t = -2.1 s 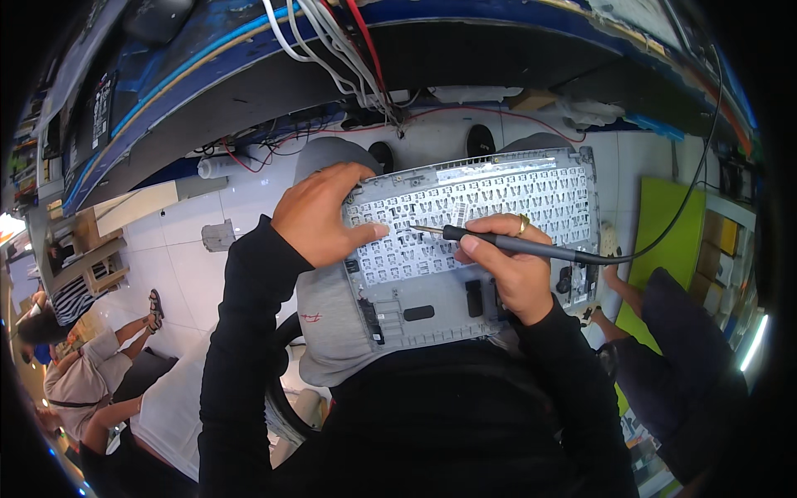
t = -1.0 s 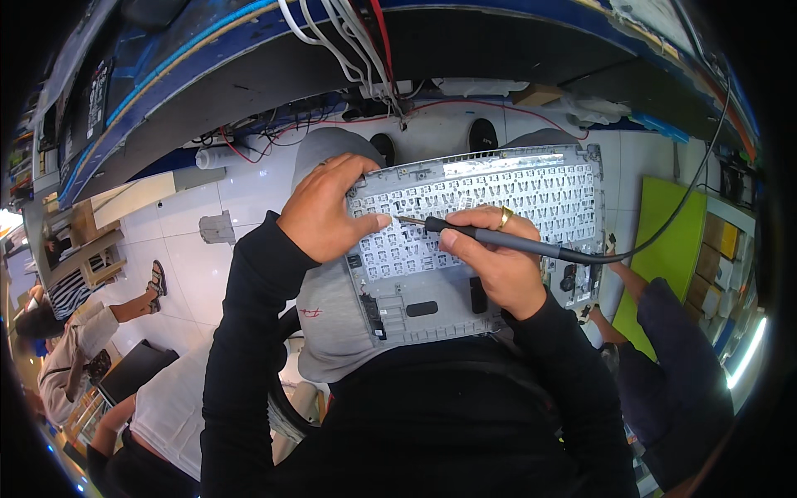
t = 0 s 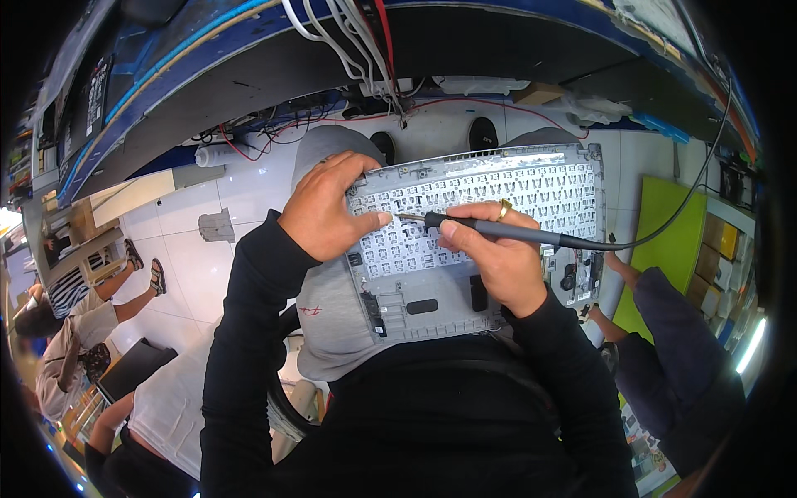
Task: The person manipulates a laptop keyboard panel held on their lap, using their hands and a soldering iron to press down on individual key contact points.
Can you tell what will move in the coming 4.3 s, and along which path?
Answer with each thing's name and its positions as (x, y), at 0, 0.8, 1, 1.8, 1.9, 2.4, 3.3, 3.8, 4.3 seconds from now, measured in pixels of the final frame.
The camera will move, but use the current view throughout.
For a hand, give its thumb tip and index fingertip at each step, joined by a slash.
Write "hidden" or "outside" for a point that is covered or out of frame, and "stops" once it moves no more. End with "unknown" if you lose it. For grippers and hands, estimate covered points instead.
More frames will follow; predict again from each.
corded soldering iron: (497, 229) (541, 232) (538, 236) (523, 238) (521, 239) (523, 233) (541, 237) (550, 239) (547, 240)
left hand: (382, 218)/(373, 175) (396, 213)/(395, 163) (402, 210)/(399, 164) (405, 212)/(401, 169) (405, 212)/(402, 169) (405, 210)/(405, 168) (425, 216)/(434, 176) (435, 216)/(445, 174) (441, 210)/(443, 179)
right hand: (446, 230)/(447, 219) (508, 230)/(509, 214) (503, 233)/(504, 217) (484, 236)/(485, 223) (479, 236)/(480, 224) (482, 232)/(484, 219) unknown

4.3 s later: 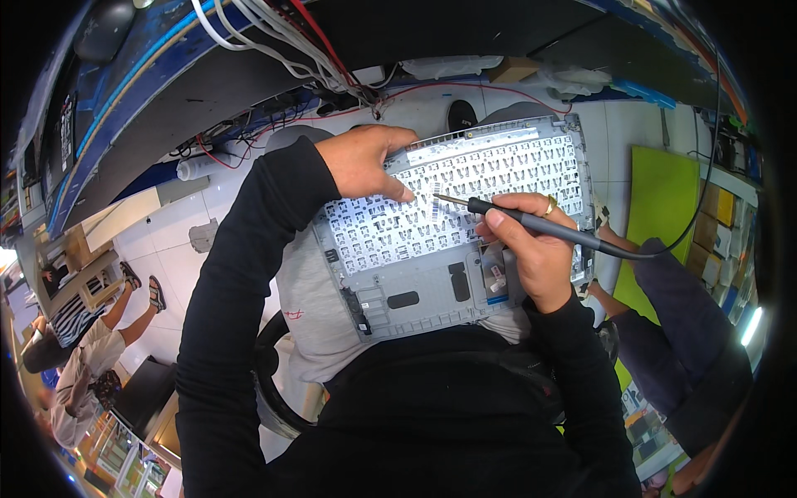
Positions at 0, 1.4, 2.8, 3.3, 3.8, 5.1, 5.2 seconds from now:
gray laptop keyboard panel: (457, 225) (456, 220) (424, 214) stops
corded soldering iron: (527, 220) (554, 195) (516, 145) (512, 146) (503, 165) stops
left hand: (412, 200)/(413, 167) (364, 309)/(338, 291) (402, 258)/(399, 217) (403, 252)/(397, 208) (406, 252)/(397, 208) unknown
right hand: (489, 219)/(492, 204) (530, 191)/(525, 178) (475, 162)/(473, 144) (472, 166)/(468, 151) (456, 191)/(455, 172) (451, 191)/(448, 175) (450, 189)/(448, 173)

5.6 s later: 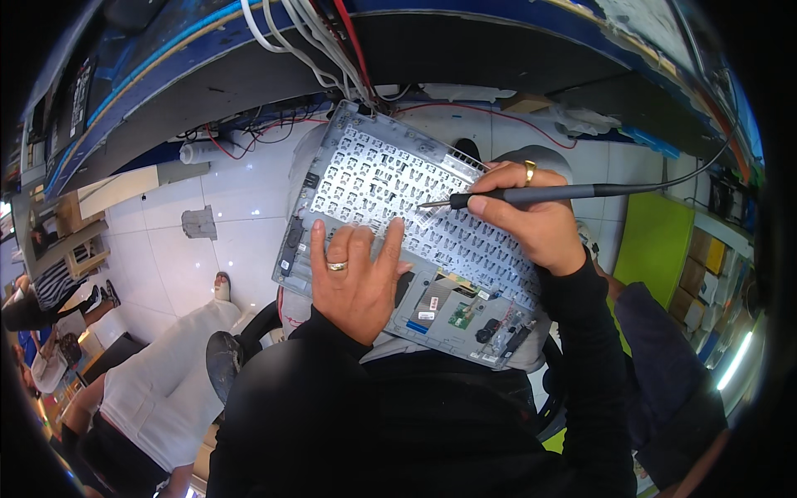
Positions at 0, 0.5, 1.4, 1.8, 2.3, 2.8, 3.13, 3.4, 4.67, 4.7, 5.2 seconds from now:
corded soldering iron: (519, 195) (529, 191) (507, 194) (504, 194) (500, 193) (499, 190) (517, 188) (522, 188) hidden hidden (522, 190)
left hand: (398, 265)/(397, 224) (399, 266)/(397, 228) (399, 262)/(400, 226) (401, 260)/(398, 233) (404, 260)/(398, 233) (404, 261)/(398, 234) (403, 260)/(397, 235) (404, 264)/(398, 239) stops
right hand: (473, 210)/(474, 194) (487, 199)/(487, 187) (456, 206)/(459, 188) (453, 205)/(456, 190) (452, 203)/(455, 188) (452, 200)/(454, 185) (470, 194)/(470, 182) (475, 195)/(476, 183) unknown

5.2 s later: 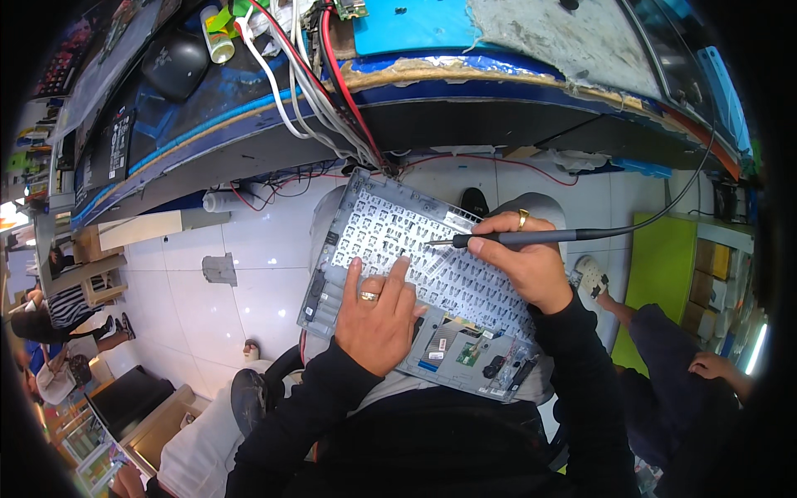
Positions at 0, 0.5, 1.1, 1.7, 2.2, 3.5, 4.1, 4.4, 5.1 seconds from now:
corded soldering iron: (514, 238) (515, 238) (516, 239) (515, 240) (515, 228) (512, 222) (509, 224) (508, 224) (494, 300)
left hand: (414, 310)/(406, 291) (418, 317)/(408, 300) (396, 331)/(392, 297) (399, 322)/(395, 288) (400, 320)/(396, 284) (384, 281)/(329, 221) (378, 289)/(322, 218) (381, 286)/(325, 216) (379, 284)/(329, 212)

